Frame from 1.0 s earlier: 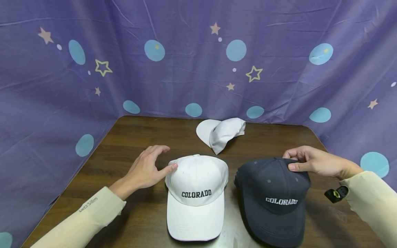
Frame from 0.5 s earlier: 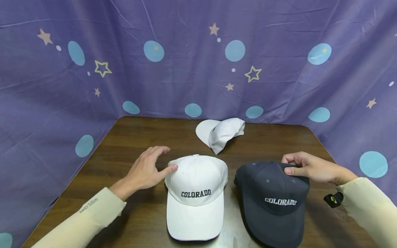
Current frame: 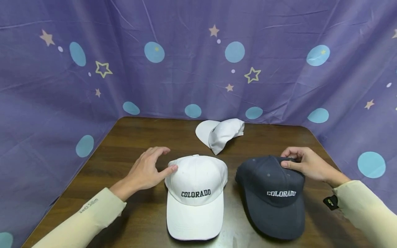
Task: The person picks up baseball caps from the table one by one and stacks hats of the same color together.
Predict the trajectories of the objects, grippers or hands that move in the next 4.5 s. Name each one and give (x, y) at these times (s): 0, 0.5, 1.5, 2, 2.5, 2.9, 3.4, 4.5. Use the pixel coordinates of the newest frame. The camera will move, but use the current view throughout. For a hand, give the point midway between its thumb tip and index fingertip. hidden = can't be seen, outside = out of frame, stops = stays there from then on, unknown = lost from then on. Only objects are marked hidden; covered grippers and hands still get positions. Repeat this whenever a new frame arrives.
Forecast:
right hand: (277, 164) (281, 153) (256, 179) (253, 181) (254, 180) (256, 178) (256, 165) (248, 132)

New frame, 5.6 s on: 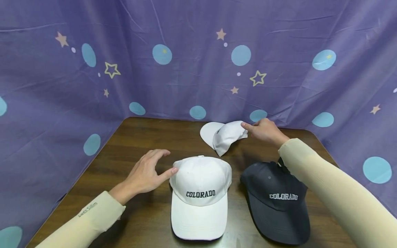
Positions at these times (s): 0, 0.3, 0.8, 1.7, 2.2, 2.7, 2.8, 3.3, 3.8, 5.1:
white Colorado baseball cap: (225, 136) (225, 136) (225, 136) (222, 136) (221, 137) (220, 139) (220, 141) (225, 145) (224, 145) (236, 134)
right hand: (241, 129) (242, 134) (239, 135) (228, 128) (220, 136) (220, 144) (220, 145) (230, 142) (233, 142) (239, 114)

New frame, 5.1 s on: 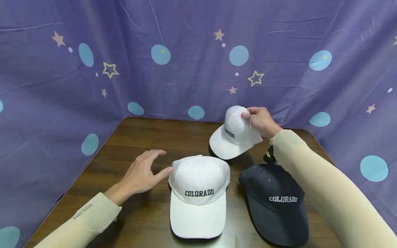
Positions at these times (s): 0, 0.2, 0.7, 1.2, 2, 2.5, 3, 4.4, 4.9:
white Colorado baseball cap: (234, 134) (234, 131) (233, 126) (225, 129) (211, 146) (206, 159) (204, 168) (200, 196) (200, 197)
right hand: (237, 114) (238, 111) (240, 104) (234, 104) (222, 120) (214, 135) (211, 145) (207, 167) (204, 170)

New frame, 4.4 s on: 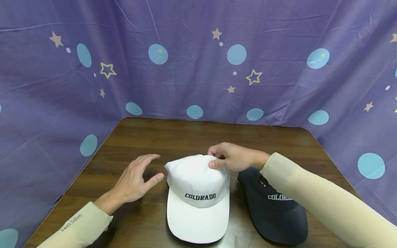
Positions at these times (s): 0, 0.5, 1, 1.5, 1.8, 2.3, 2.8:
left hand: (156, 165) (157, 166) (170, 169) (201, 185) (206, 184) (205, 180) unknown
right hand: (205, 167) (202, 170) (203, 152) (226, 141) (235, 142) (250, 145) unknown

